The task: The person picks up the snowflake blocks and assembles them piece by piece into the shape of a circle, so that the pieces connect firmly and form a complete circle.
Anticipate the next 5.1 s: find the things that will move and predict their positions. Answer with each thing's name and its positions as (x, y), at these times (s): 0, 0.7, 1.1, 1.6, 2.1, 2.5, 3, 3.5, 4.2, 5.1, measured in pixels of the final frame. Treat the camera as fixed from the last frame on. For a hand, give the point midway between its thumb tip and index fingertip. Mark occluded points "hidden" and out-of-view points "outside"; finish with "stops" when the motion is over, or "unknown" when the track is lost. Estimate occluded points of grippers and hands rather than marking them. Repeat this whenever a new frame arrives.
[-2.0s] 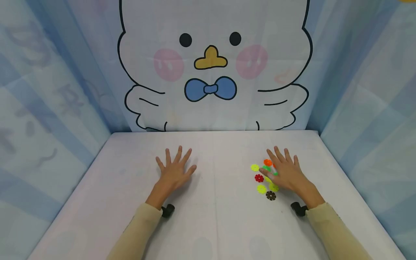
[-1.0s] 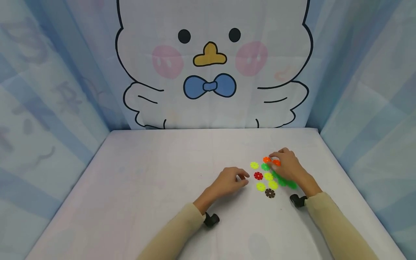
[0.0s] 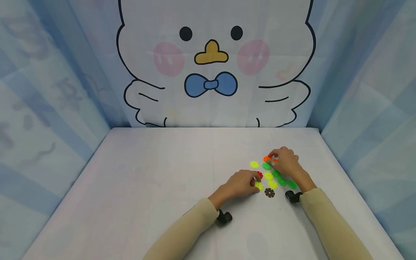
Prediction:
yellow snowflake block: (259, 186) (247, 181) (231, 169) (220, 162) stops
orange snowflake block: (267, 159) (267, 160) (253, 160) (235, 161) (228, 163) (227, 164) (227, 166) (226, 166) stops
left hand: (260, 186) (248, 182) (232, 170) (221, 164) stops
right hand: (269, 159) (270, 159) (257, 160) (239, 161) (232, 163) (231, 163) (230, 164) stops

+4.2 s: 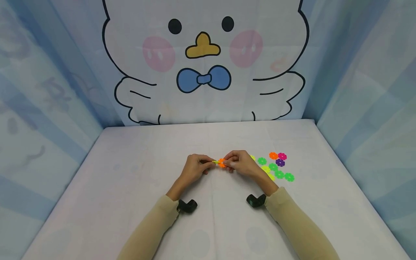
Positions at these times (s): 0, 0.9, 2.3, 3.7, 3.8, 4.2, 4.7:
yellow snowflake block: (253, 157) (253, 157) (253, 157) (251, 157) (251, 157) (250, 157) (241, 158)
right hand: (225, 162) (224, 161) (247, 153) (253, 157) (253, 157) (253, 156) (243, 158)

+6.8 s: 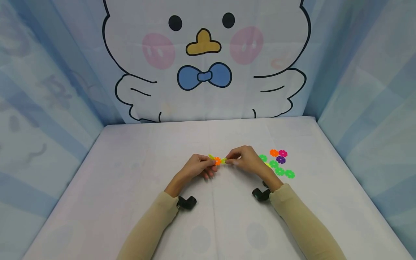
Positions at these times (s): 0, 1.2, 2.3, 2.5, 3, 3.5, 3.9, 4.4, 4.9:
green snowflake block: (263, 157) (263, 157) (263, 157) (263, 157) (263, 157) (262, 157) (261, 157) (249, 155) (233, 157)
right hand: (227, 162) (226, 164) (241, 157) (252, 156) (264, 156) (264, 157) (263, 156) (251, 154) (237, 155)

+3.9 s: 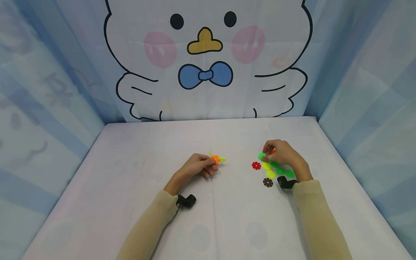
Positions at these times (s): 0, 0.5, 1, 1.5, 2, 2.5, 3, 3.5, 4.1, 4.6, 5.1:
yellow snowflake block: (211, 155) (210, 155) (210, 155) (210, 155) (210, 155) (211, 156) (210, 157) (210, 156) (210, 156) (212, 152) (216, 145)
green snowflake block: (262, 156) (250, 155) (234, 156) (229, 159) (228, 159) (228, 160) (227, 161) (227, 161) (226, 161) (223, 164) (221, 163)
right hand: (263, 156) (252, 154) (237, 155) (233, 157) (232, 158) (232, 160) (231, 160) (230, 160) (230, 161) (227, 162) (225, 163)

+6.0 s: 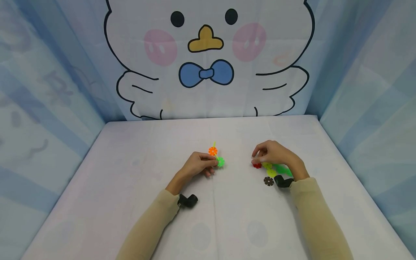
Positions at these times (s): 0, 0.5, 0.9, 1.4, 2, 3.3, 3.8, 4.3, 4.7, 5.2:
red snowflake block: (257, 165) (257, 163) (257, 163) (256, 161) (250, 159) (227, 162) stops
right hand: (253, 160) (258, 164) (257, 163) (259, 162) (253, 159) (231, 164) (230, 164) stops

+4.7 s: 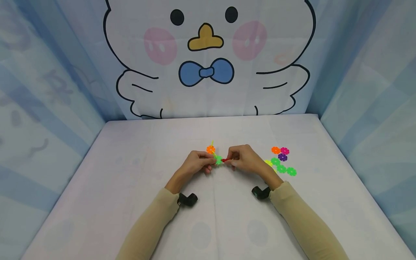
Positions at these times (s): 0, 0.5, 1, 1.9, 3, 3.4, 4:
yellow snowflake block: (213, 143) (212, 143) (212, 142) (213, 140) (211, 138) (206, 136) (206, 136)
orange snowflake block: (211, 149) (210, 149) (210, 148) (211, 146) (208, 144) (203, 143) (203, 143)
yellow snowflake block: (214, 155) (214, 154) (215, 153) (214, 151) (210, 149) (206, 148) (206, 148)
green snowflake block: (218, 160) (218, 159) (219, 158) (217, 156) (213, 153) (208, 152) (209, 152)
red snowflake block: (224, 160) (224, 160) (225, 158) (223, 159) (219, 157) (215, 155) (215, 155)
orange snowflake block: (276, 150) (276, 150) (276, 150) (276, 150) (275, 150) (276, 150) (267, 150)
left hand: (217, 161) (217, 161) (217, 159) (217, 158) (214, 156) (210, 154) (210, 154)
right hand: (228, 163) (227, 162) (227, 161) (225, 162) (275, 150) (277, 150) (270, 148)

